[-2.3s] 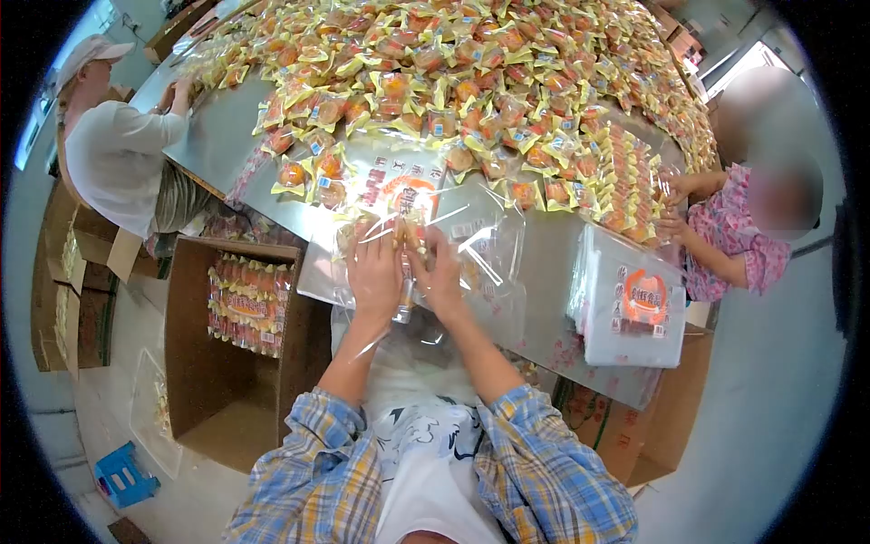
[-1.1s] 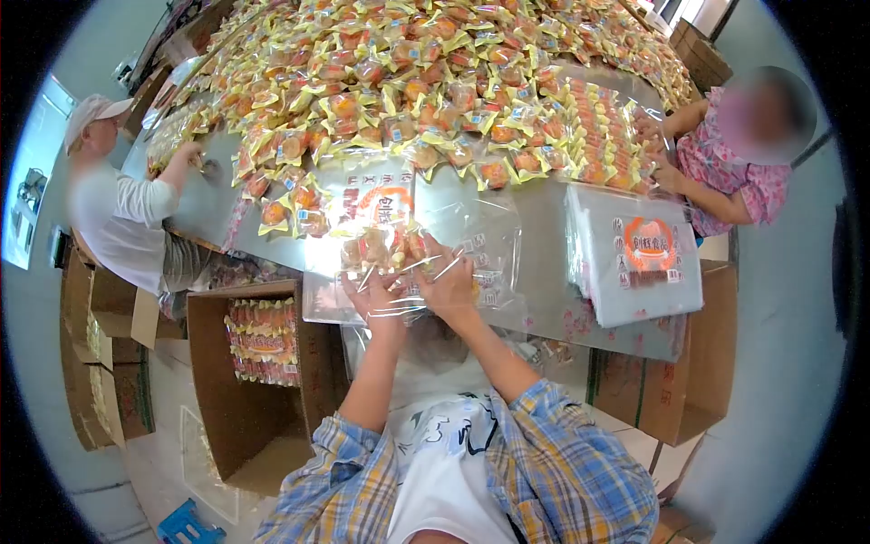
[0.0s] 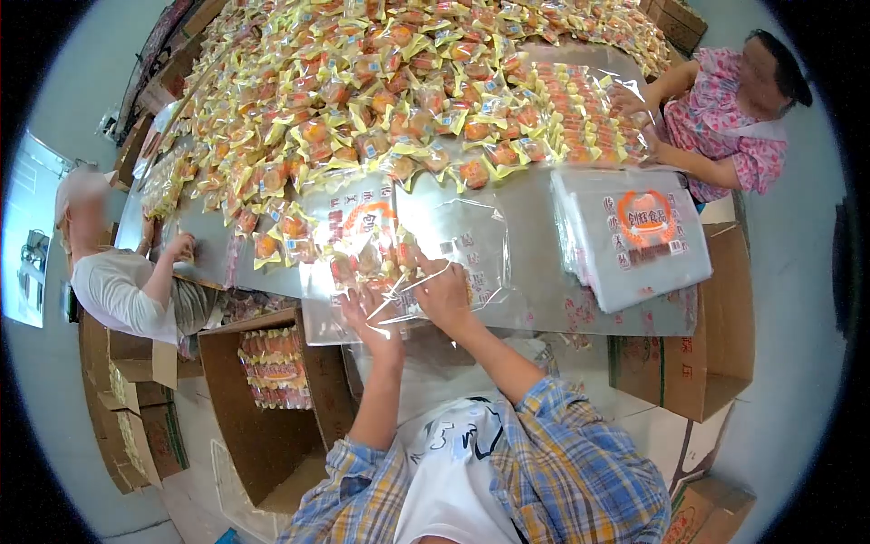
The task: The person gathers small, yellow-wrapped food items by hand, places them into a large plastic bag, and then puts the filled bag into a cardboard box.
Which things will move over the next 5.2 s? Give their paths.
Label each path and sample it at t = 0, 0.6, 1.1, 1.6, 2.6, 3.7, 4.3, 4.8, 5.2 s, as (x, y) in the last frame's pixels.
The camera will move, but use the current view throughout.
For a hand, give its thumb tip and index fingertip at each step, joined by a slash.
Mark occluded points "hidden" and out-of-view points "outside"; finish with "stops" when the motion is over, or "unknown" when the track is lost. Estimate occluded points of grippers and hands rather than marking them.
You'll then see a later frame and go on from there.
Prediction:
handful of yellow-wrapped cakes: hidden hidden hidden hidden (407, 127) (509, 349) (440, 395) (412, 376) (421, 372)
left hand: (375, 299)/(345, 292) (351, 420)/(349, 417) (382, 359)/(362, 348) (391, 322)/(386, 314) (393, 323)/(388, 317) (333, 397)/(330, 392) (427, 417)/(413, 367) (415, 394)/(371, 343) (428, 397)/(394, 347)
right hand: (420, 284)/(417, 253) (471, 363)/(461, 340) (469, 382)/(462, 358) (432, 215)/(435, 164) (408, 155)/(412, 108) (518, 382)/(505, 327) (462, 424)/(453, 375) (445, 405)/(445, 372) (432, 403)/(436, 371)

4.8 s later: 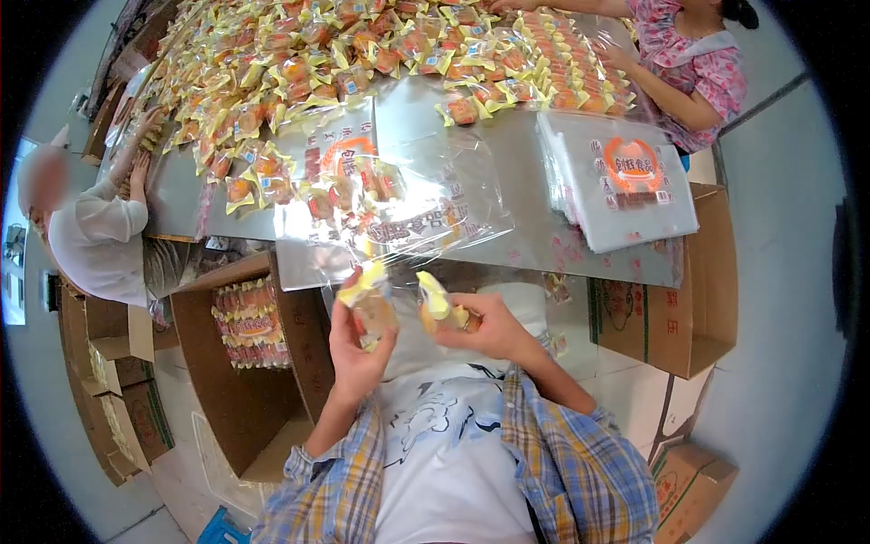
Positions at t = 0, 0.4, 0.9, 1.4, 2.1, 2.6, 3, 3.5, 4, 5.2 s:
large clear printed plastic bag: (408, 204) (408, 204) (408, 204) (408, 204) (408, 204) (408, 204) (408, 204) (404, 208) (404, 223) (386, 188)
handful of yellow-wrapped cakes: (397, 307) (406, 305) (391, 308) (421, 304) (415, 306) (426, 308) (441, 329) (487, 342) (457, 339) (424, 196)
left hand: (400, 328)/(351, 272) (414, 333)/(375, 280) (398, 321)/(384, 287) (419, 333)/(403, 289) (415, 321)/(396, 281) (421, 326)/(401, 286) (428, 360)/(396, 310) (403, 304)/(408, 292) (409, 289)/(404, 252) (428, 249)/(412, 214)
right hand: (434, 340)/(432, 304) (420, 338)/(423, 304) (470, 300)/(475, 249) (440, 321)/(450, 272) (441, 327)/(445, 266) (419, 374)/(430, 303) (431, 389)/(452, 326) (475, 377)/(489, 318) (450, 373)/(439, 326) (400, 202)/(449, 175)

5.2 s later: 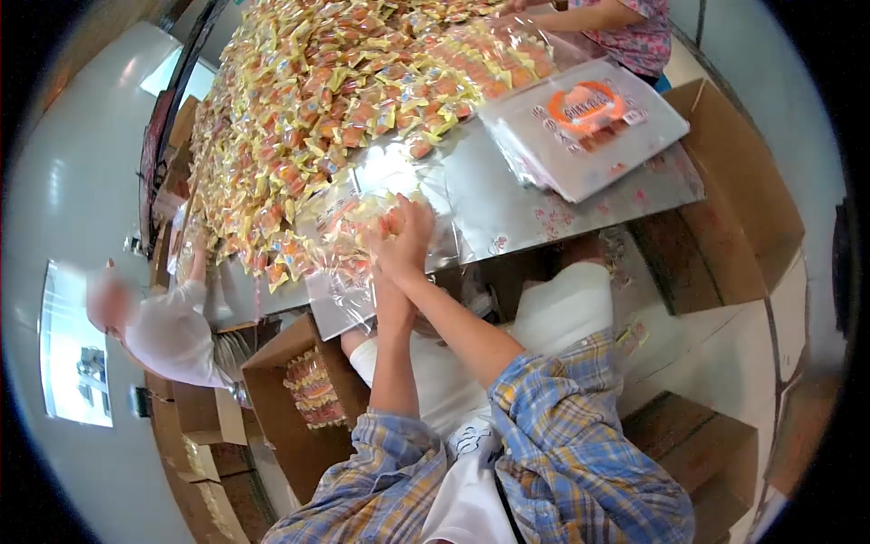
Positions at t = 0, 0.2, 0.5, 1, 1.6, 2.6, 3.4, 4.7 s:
large clear printed plastic bag: (383, 234) (385, 232) (402, 229) (404, 227) (406, 233) (406, 229) (393, 231) (390, 233)
handful of yellow-wrapped cakes: (387, 220) (383, 212) (392, 208) (391, 201) (415, 195) (402, 202) (386, 199) (384, 201)
left hand: (414, 264)/(394, 241) (402, 250)/(376, 233) (382, 246)/(348, 225) (400, 238)/(385, 212) (376, 226)/(370, 200) (383, 233)/(376, 210) (385, 246)/(371, 211) (372, 207)/(355, 194)
right hand: (371, 232)/(398, 195) (373, 224)/(399, 187) (381, 218)/(410, 187) (379, 212)/(407, 180) (404, 212)/(438, 191) (399, 233)/(408, 189) (381, 213)/(380, 189) (396, 210)/(393, 189)

